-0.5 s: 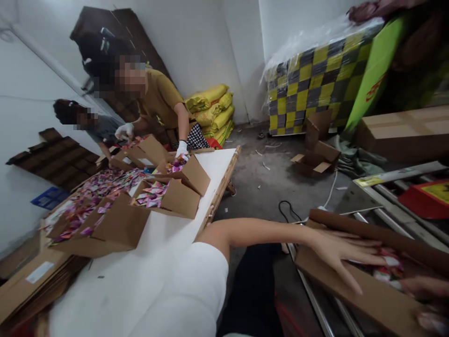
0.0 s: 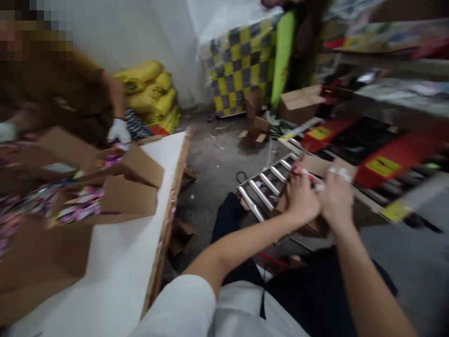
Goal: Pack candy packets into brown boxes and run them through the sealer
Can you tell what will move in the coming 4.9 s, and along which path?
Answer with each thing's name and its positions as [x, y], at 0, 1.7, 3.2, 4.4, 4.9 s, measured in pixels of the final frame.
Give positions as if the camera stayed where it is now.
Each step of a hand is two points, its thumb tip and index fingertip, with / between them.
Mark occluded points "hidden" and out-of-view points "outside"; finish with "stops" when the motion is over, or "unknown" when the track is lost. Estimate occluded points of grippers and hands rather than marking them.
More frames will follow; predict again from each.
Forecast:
brown cardboard box of candy packets: [105, 201] [117, 198] [317, 185] [301, 189] [293, 193]
left hand: [323, 193]/[312, 172] [126, 203]/[101, 208] [365, 223]/[376, 203] [301, 174]/[310, 181] [317, 196]/[315, 184]
right hand: [321, 182]/[331, 170] [290, 189]/[299, 177] [367, 202]/[364, 201] unknown

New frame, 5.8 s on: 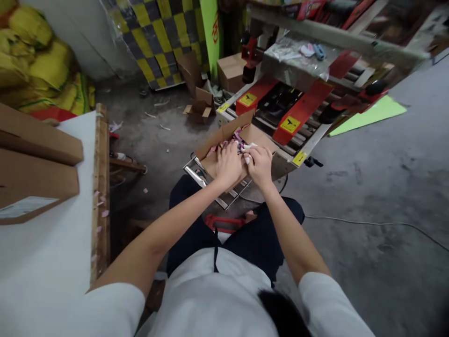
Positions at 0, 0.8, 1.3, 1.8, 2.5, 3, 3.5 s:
brown cardboard box of candy packets: [230, 154] [239, 161] [248, 131] hidden hidden hidden hidden
brown cardboard box of candy packets: [35, 187] [35, 187] [35, 187] [11, 240] [118, 216] [192, 179] [242, 154]
left hand: [240, 157]/[240, 146] [238, 155]/[237, 141] [209, 162]/[205, 149] outside [143, 239]/[138, 249] unknown
right hand: [246, 158]/[242, 155] [248, 154]/[254, 141] [238, 139]/[248, 117] [212, 167]/[213, 160] [150, 225]/[135, 231] unknown

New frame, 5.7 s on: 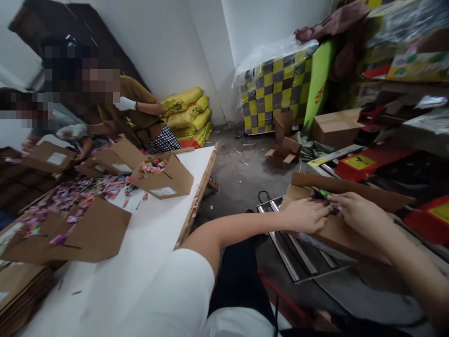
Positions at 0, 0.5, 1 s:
brown cardboard box of candy packets: [342, 217] [336, 213] [328, 207]
left hand: [327, 218]/[330, 209] [321, 221]/[315, 220] [320, 206]/[323, 193]
right hand: [341, 202]/[329, 198] [327, 201]/[316, 201] [333, 186]/[331, 173]

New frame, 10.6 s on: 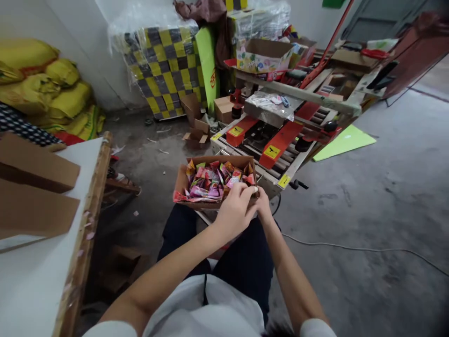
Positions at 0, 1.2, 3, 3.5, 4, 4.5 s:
brown cardboard box of candy packets: [215, 182] [218, 181] [218, 176] [216, 178] [225, 180] [232, 161]
left hand: [257, 205]/[257, 192] [213, 183]/[214, 188] unknown
right hand: [250, 189]/[251, 188] [232, 199]/[232, 193] [219, 167]/[226, 169] [220, 170]/[226, 154] [229, 176]/[230, 173] [247, 156]/[248, 146]

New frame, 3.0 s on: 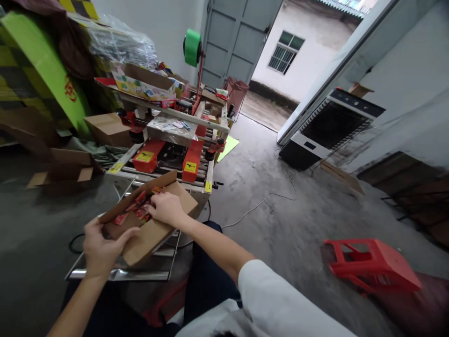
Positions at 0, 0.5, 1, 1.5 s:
brown cardboard box of candy packets: [146, 218] [144, 221] [157, 217] [157, 194]
right hand: [142, 207]/[152, 205] [146, 209]/[147, 189] [160, 211]/[159, 206] [172, 182]/[169, 171]

